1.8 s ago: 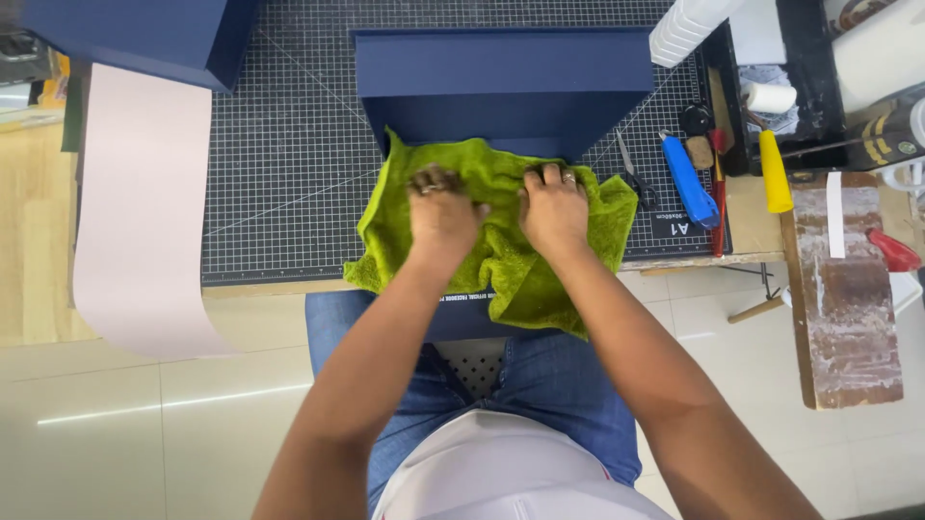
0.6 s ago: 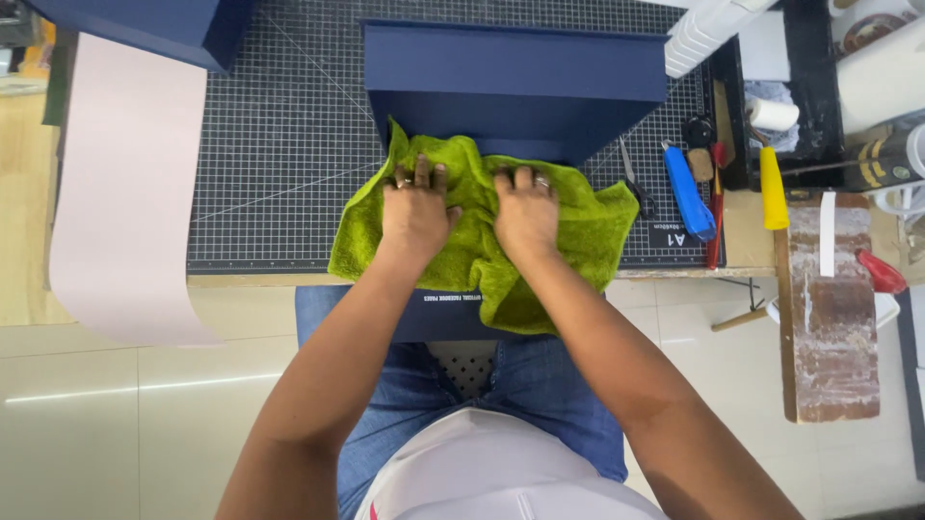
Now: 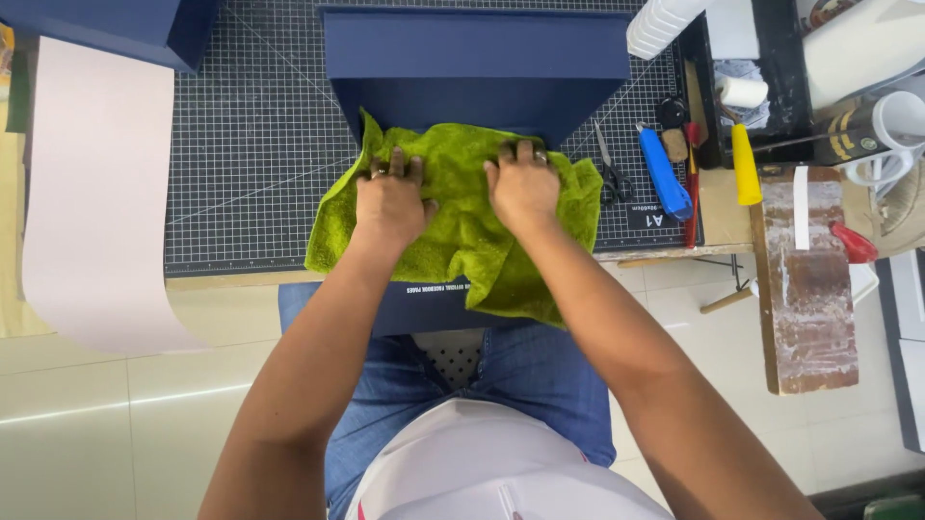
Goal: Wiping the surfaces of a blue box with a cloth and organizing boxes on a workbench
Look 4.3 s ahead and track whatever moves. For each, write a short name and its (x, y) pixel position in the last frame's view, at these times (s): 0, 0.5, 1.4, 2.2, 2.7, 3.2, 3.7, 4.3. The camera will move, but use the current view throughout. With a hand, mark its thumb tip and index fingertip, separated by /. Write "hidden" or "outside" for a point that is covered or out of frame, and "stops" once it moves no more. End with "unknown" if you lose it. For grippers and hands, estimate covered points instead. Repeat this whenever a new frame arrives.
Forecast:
green cloth: (460, 214) (457, 212) (462, 216) (473, 219) (459, 221) (459, 221) (473, 246) (797, 333)
left hand: (434, 204)/(416, 162) (441, 208)/(416, 163) (451, 183)/(422, 143) (479, 186)/(472, 161) (438, 204)/(415, 163) (433, 197)/(413, 161) (454, 221)/(459, 222) (485, 363)/(493, 345)
right hand: (487, 166)/(504, 154) (474, 155)/(500, 136) (476, 157)/(501, 138) (498, 179)/(495, 157) (480, 181)/(475, 164) (499, 189)/(488, 171) (490, 239)/(500, 190) (899, 310)/outside

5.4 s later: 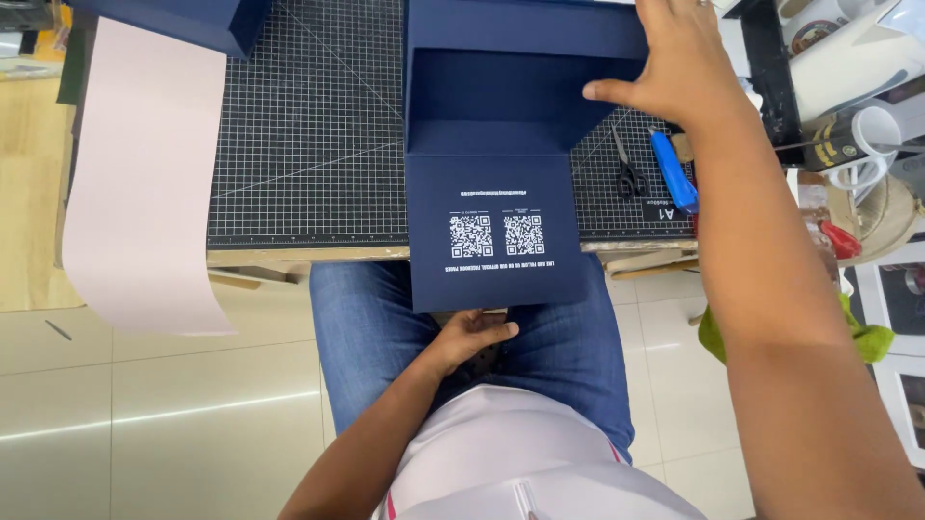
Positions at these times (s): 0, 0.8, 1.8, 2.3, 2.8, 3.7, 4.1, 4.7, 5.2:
navy blue hinged box: (499, 123) (498, 123) (508, 108) (499, 129) (512, 132) (549, 139) (551, 142) (541, 137) (551, 129)
left hand: (512, 330)/(511, 306) (512, 330)/(510, 311) (512, 296)/(481, 219) (498, 301)/(439, 225) (464, 267)/(454, 247) (460, 234)/(430, 185) (462, 235)/(430, 180) (451, 223)/(431, 188) (536, 283)/(525, 208)
right hand: (585, 93)/outside (576, 61)/outside (587, 18)/outside (572, 67)/(597, 49) (591, 85)/(621, 74) (633, 137)/(667, 142) (628, 135)/(664, 141) (632, 130)/(668, 135) (667, 97)/(637, 128)

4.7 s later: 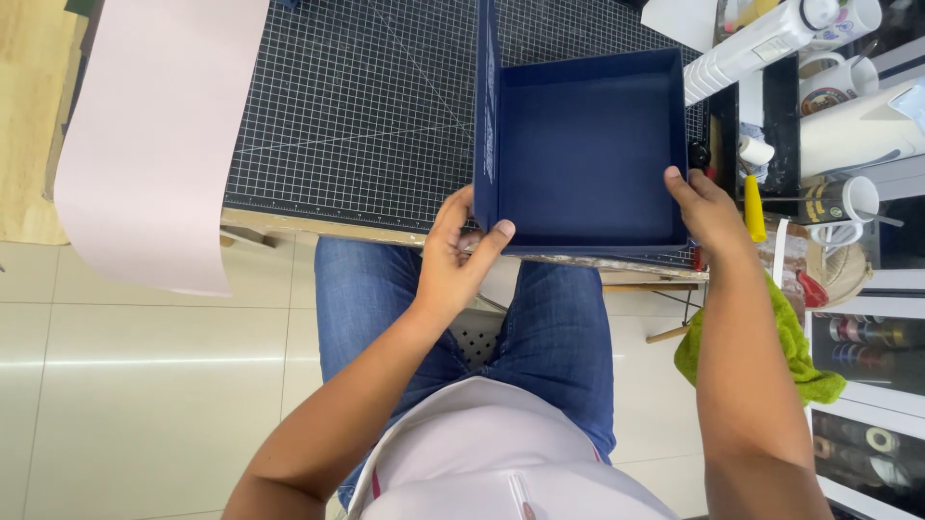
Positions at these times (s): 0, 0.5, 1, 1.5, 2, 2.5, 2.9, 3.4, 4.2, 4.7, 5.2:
navy blue hinged box: (581, 152) (595, 146) (588, 166) (580, 141) outside outside outside outside outside outside outside
left hand: (508, 228)/(489, 188) (568, 297)/(567, 221) (453, 200)/(450, 164) outside (296, 15)/outside (342, 120)/(323, 86) (348, 124)/(329, 91) (349, 123)/(330, 91) outside outside outside
right hand: (674, 163)/(698, 173) (737, 145)/(682, 162) (651, 220)/(654, 190) (653, 185)/(651, 166) outside outside (385, 8)/(419, 11) (534, 195)/(536, 177) stops

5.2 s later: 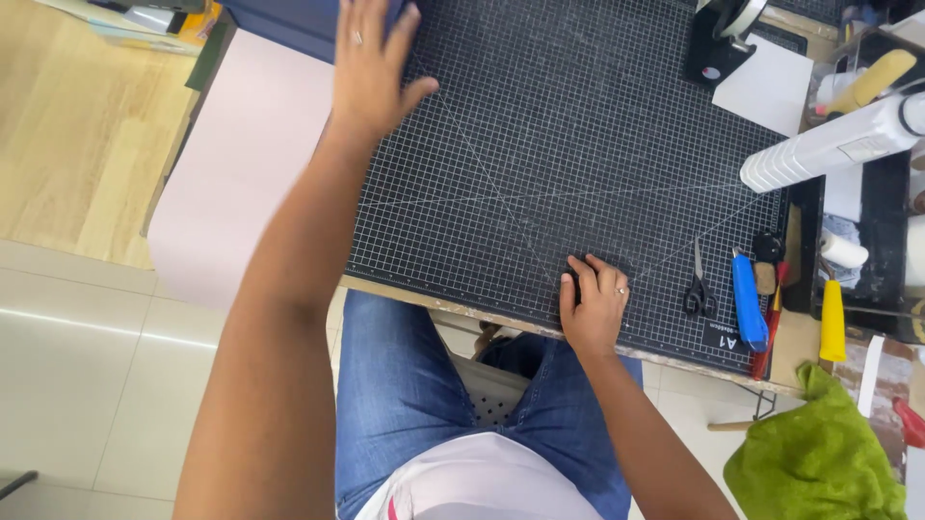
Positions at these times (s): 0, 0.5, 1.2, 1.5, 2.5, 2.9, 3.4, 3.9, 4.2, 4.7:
left hand: (442, 81)/(415, 11) (469, 232)/(455, 235) (469, 224)/(449, 241) (423, 219)/(440, 184) (412, 204)/(404, 184) (413, 205)/(402, 185) (414, 203)/(401, 184) (418, 201)/(401, 185) (417, 203)/(402, 182) (411, 193)/(403, 180)
right hand: (567, 276)/(571, 261) (568, 278)/(574, 261) outside outside (603, 292)/(603, 313) (634, 295)/(648, 275) (612, 292)/(642, 275) (621, 291)/(611, 297) (618, 282)/(639, 269) (607, 261)/(629, 243)

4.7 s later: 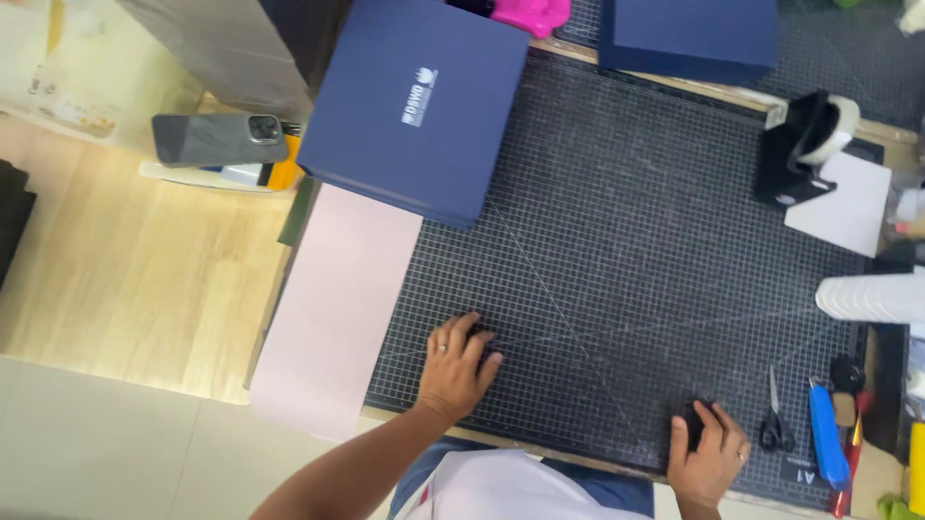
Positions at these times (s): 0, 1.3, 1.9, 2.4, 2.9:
left hand: (498, 356)/(489, 335) (492, 365)/(477, 353) (490, 372)/(474, 357) (314, 435)/(324, 422) outside

